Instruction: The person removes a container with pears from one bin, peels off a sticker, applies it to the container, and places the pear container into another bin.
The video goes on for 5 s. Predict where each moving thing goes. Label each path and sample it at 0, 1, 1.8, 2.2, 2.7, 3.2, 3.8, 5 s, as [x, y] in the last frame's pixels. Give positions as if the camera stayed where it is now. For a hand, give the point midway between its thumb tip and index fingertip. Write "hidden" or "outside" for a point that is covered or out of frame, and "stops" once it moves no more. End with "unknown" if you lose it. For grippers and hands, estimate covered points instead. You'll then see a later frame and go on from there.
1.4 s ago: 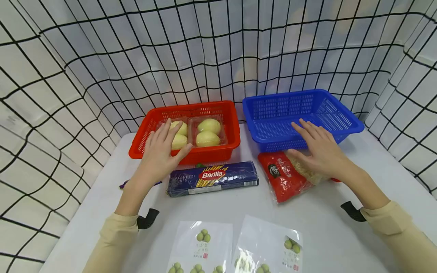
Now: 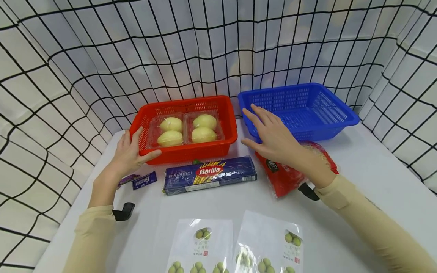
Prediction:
clear plastic pear container: [204, 128] [204, 128] [200, 129] [201, 129] [202, 129] [202, 130] [202, 127] [209, 117]
right hand: [234, 127] [186, 117] [182, 126] [187, 124] [186, 117] [184, 121] [185, 117] [186, 101]

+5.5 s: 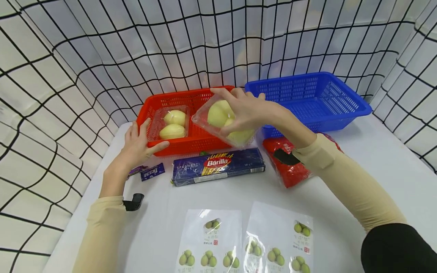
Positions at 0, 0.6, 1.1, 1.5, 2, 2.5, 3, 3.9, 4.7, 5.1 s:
clear plastic pear container: [227, 121] [255, 169] [262, 186] [259, 188] [258, 188] [258, 188] [259, 190] [259, 187] [256, 185] [256, 185]
right hand: [208, 112] [243, 165] [247, 184] [245, 187] [243, 189] [242, 189] [243, 188] [244, 185] [212, 234] [210, 238]

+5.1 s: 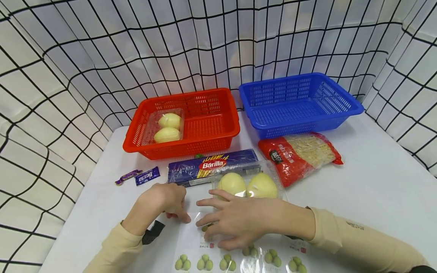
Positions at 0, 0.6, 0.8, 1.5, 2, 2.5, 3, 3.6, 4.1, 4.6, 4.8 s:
pear label sticker: [207, 238] [208, 241] [211, 240] [232, 214] [250, 176] [255, 174] stops
left hand: [175, 216] [175, 216] [175, 216] [175, 215] [188, 200] [217, 182] [217, 186] stops
right hand: [206, 242] [211, 246] [217, 246] [232, 213] [242, 178] [245, 177] [245, 180] [243, 181] [241, 166] [242, 160] [244, 156]

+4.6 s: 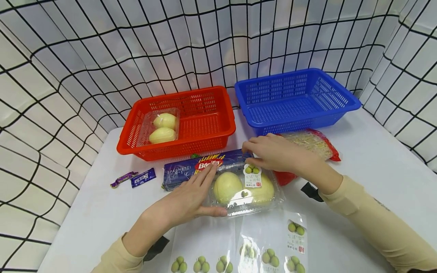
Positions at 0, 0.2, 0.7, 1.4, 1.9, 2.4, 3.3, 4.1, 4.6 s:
clear plastic pear container: [243, 190] [243, 190] [243, 191] [243, 191] [242, 192] [251, 174] [275, 97] [266, 110] [267, 110]
pear label sticker: [253, 176] [252, 176] [252, 176] hidden hidden [264, 166] hidden hidden hidden
right hand: [238, 159] [240, 156] [228, 178] [223, 188] [222, 186] [235, 164] [261, 75] [253, 98] [251, 98]

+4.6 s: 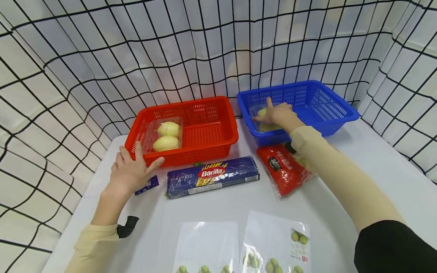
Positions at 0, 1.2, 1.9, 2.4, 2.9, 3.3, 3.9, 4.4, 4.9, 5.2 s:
clear plastic pear container: [165, 135] [165, 135] [174, 135] [181, 134] [182, 135] [182, 136] [182, 118] [182, 131] [223, 194] [233, 208]
right hand: [253, 107] [147, 124] unknown

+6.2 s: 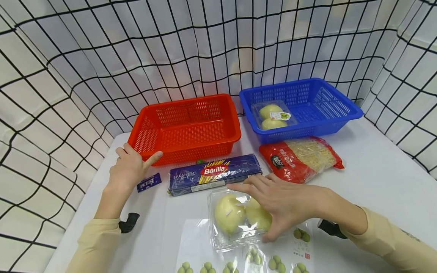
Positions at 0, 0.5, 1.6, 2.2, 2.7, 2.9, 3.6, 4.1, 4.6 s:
pear label sticker: [302, 243] [302, 243] [302, 243] [302, 247] [303, 248] [311, 244] [328, 249] [347, 256] [304, 237]
left hand: [136, 150] [142, 147] [222, 204] [223, 204] unknown
right hand: [235, 211] [237, 213] [283, 228] [292, 245] [301, 246] [309, 251] [331, 241] [342, 245] [303, 227]

